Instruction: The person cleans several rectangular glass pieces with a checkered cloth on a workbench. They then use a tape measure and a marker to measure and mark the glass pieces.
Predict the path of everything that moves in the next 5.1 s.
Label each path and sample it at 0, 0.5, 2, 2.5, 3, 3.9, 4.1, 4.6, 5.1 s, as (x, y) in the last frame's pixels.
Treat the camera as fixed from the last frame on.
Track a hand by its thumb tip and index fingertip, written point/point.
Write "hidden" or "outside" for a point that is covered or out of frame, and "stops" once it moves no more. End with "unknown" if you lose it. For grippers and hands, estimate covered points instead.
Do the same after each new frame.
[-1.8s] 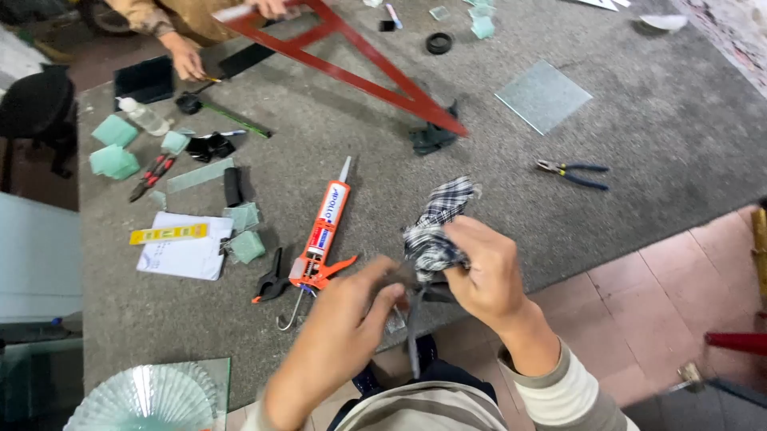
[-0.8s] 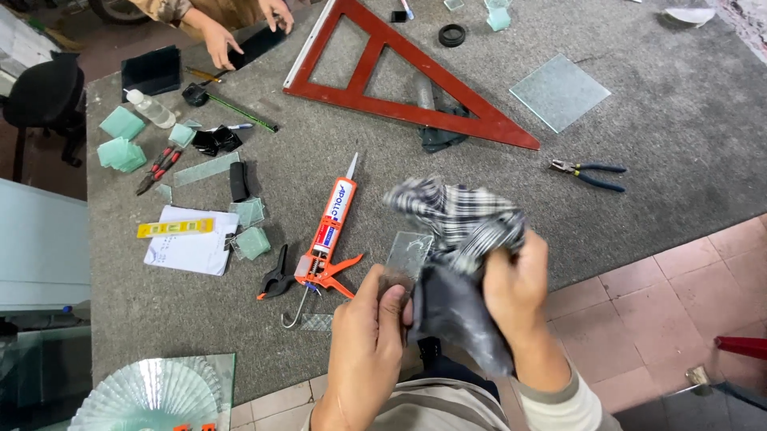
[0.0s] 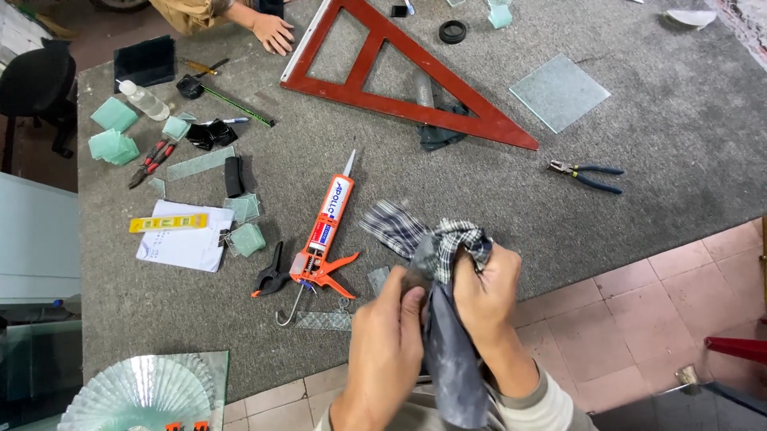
checkered cloth with grey panel: (443, 287) (479, 262) (624, 245) (679, 271) (493, 253) (608, 233) (559, 253) (482, 237) (492, 293)
clear rectangular glass strip: (417, 273) (411, 270) (421, 254) (399, 243) (441, 265) (430, 262) (447, 262) (446, 264) (462, 275)
left hand: (416, 291)/(419, 301) (404, 285)/(412, 306) (418, 267)/(426, 284) (400, 258)/(411, 277) (439, 281)/(440, 288) (428, 278)/(442, 290) (443, 277)/(452, 287) (456, 279)/(459, 296) (464, 291)/(462, 293)
right hand: (467, 251)/(469, 278) (525, 241)/(532, 212) (695, 193)/(692, 195) (722, 206)/(745, 198) (478, 240)/(490, 225) (616, 181)/(618, 188) (533, 222)/(537, 223) (476, 261)/(483, 244) (500, 234)/(497, 251)

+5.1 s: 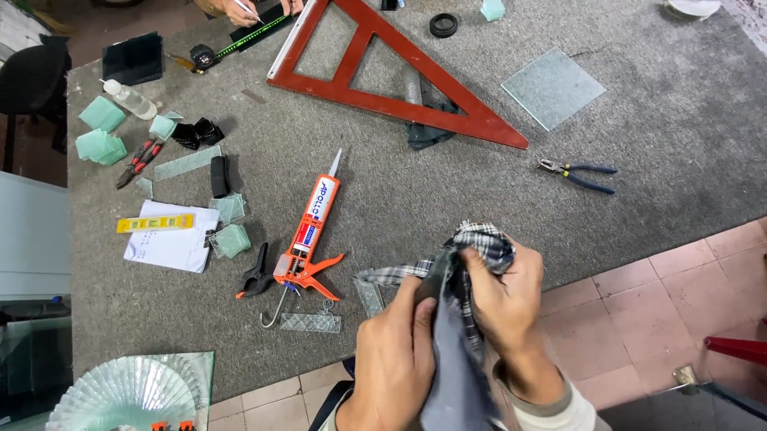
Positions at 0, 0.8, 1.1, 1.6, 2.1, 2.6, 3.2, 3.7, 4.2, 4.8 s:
checkered cloth with grey panel: (458, 305) (467, 271) (515, 267) (537, 242) (610, 300) (594, 286) (542, 284) (533, 298) (525, 303) (622, 377)
clear rectangular glass strip: (431, 285) (436, 276) (438, 272) (390, 240) (404, 241) stops
clear rectangular glass strip: (310, 322) (310, 322) (310, 322) (310, 322) (310, 322) (310, 322) (310, 325) (279, 306) (273, 280) (370, 228)
left hand: (428, 304)/(428, 305) (433, 295)/(434, 296) (429, 288)/(432, 305) (389, 242)/(394, 244) (380, 266)/(386, 257) (357, 299)/(378, 297) (309, 342)/(316, 317) (296, 315)/(292, 314) (297, 287)/(287, 273) (359, 245)/(360, 234)
right hand: (467, 245)/(465, 262) (463, 249)/(465, 241) (558, 197)/(556, 180) (590, 220)/(586, 192) (681, 296)/(685, 308) (661, 286)/(671, 284) (609, 277)/(608, 255) (603, 292)/(605, 282) (596, 299)/(610, 276) (709, 413)/(706, 385)

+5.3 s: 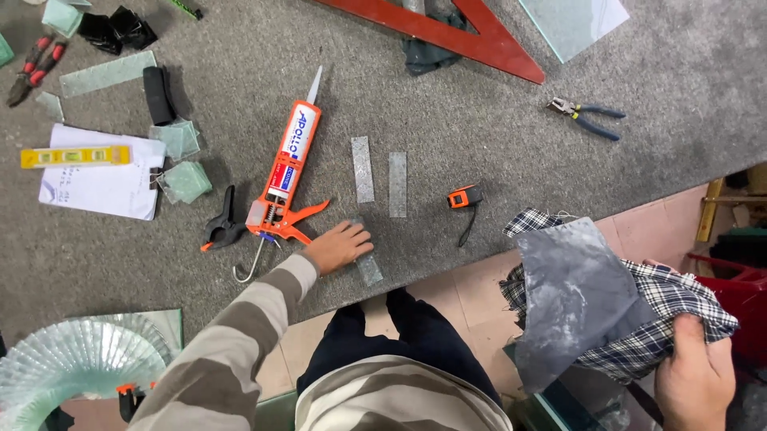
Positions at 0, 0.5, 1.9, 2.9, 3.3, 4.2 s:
checkered cloth with grey panel: (603, 305) (572, 339) (442, 316) (468, 323) (536, 249) (453, 260)
clear rectangular glass strip: (366, 257) (394, 226) (394, 226) (367, 255) (416, 284) (440, 322)
clear rectangular glass strip: hidden (397, 228) (400, 226) (377, 250) (423, 281) (445, 323)
left hand: (352, 247)/(371, 246) (376, 225)/(383, 229) (393, 287)/(385, 245) (389, 311)/(370, 260) (409, 341)/(408, 297) (423, 368)/(420, 304)
right hand: (689, 314)/(689, 297) (629, 316)/(607, 293) (415, 299)/(437, 246) (489, 284)/(497, 246) (627, 239)/(629, 207) (475, 302)/(494, 216)

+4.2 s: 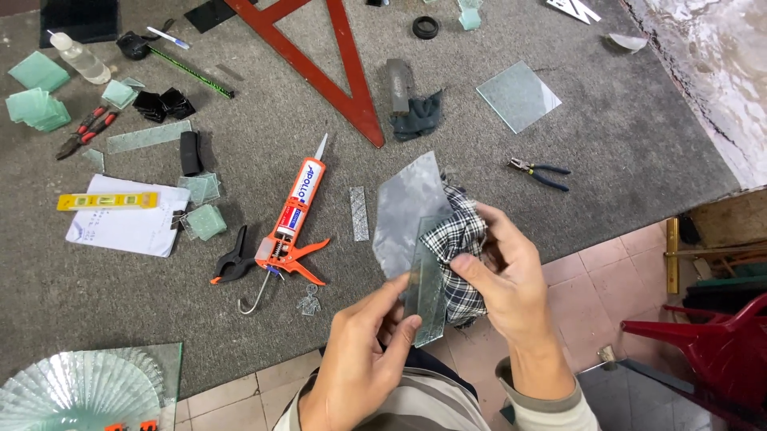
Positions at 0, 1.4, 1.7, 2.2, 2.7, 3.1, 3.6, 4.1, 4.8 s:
checkered cloth with grey panel: (434, 233) (484, 344) (481, 342) (508, 352) (538, 359) (508, 278) (504, 256) (496, 265) (466, 259)
clear rectangular glass strip: (428, 281) (409, 245) (413, 243) (382, 267) hidden hidden hidden hidden (420, 279)
clear rectangular glass strip: (431, 281) (409, 248) (423, 247) (529, 237) (479, 273) (432, 263) (437, 263) (444, 273) (455, 297)
left hand: (417, 320)/(413, 273) (405, 289)/(402, 249) (401, 287)/(403, 245) (370, 283)/(371, 269) (446, 267)/(482, 241) (430, 254)/(438, 252) (438, 249)/(444, 240) (447, 258)/(454, 252) (466, 283)/(477, 279)
right hand: (450, 256)/(460, 205) (434, 301)/(459, 309) (454, 294)/(461, 303) (547, 288)/(532, 297) (506, 303)/(495, 313) (527, 242)/(525, 266) (546, 225)/(550, 266) (510, 244)/(520, 228) (483, 294)/(489, 266)

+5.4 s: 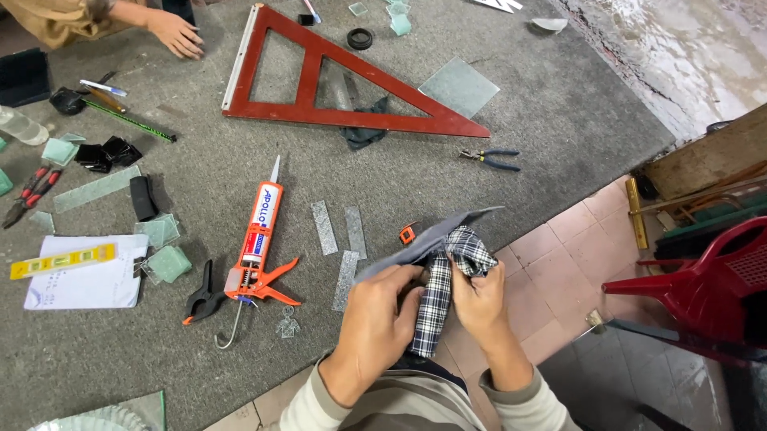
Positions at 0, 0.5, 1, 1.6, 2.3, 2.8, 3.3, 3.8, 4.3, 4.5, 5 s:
checkered cloth with grey panel: (437, 273) (454, 266) (427, 269) (450, 269) (424, 256) (456, 244) (423, 257) (418, 244) (409, 236) (418, 242) (457, 269)
clear rectangular glass strip: (414, 291) (419, 294) (417, 296) (415, 298) (409, 295) (404, 292) (410, 279) (410, 273) (412, 280) (413, 279) (405, 269)
left hand: (419, 288)/(427, 278) (415, 294)/(425, 286) (420, 303)/(431, 289) (412, 292)/(423, 286) (414, 293)/(428, 284) (401, 280)/(409, 271) (410, 278)/(418, 263) (411, 271)/(418, 257) (411, 267)/(415, 251) (410, 267)/(418, 253) (400, 269)/(404, 250)
right hand: (451, 253)/(441, 261) (503, 248)/(513, 228) (448, 259)/(475, 294) (490, 246)/(485, 235) (443, 243)/(456, 271) (477, 238)/(461, 239) (431, 247)/(434, 229) (421, 235)/(424, 234) (415, 246)/(416, 236) (437, 223)/(447, 254) (474, 234)/(450, 210)

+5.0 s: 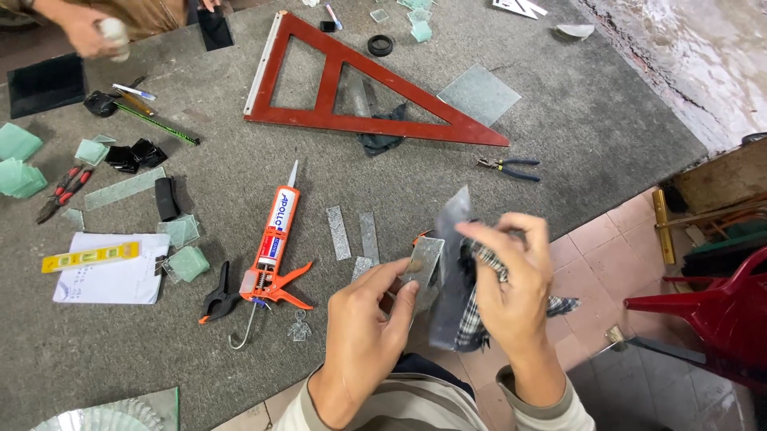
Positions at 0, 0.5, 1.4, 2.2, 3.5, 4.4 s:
checkered cloth with grey panel: (470, 287) (443, 279) (465, 278) (399, 334) (431, 299) (487, 210)
clear rectangular glass strip: (417, 285) (418, 302) (424, 295) (373, 232) (373, 263) (199, 302)
left hand: (412, 285)/(417, 265) (418, 294)/(422, 272) (417, 299)/(423, 279) (369, 233)/(369, 226) (363, 266)/(355, 268) (185, 304)/(176, 309)
right hand: (489, 252)/(465, 227) (453, 265)/(443, 252) (480, 230)/(490, 213) (475, 283)/(411, 273) (464, 247)/(472, 291) (534, 200)/(562, 173)

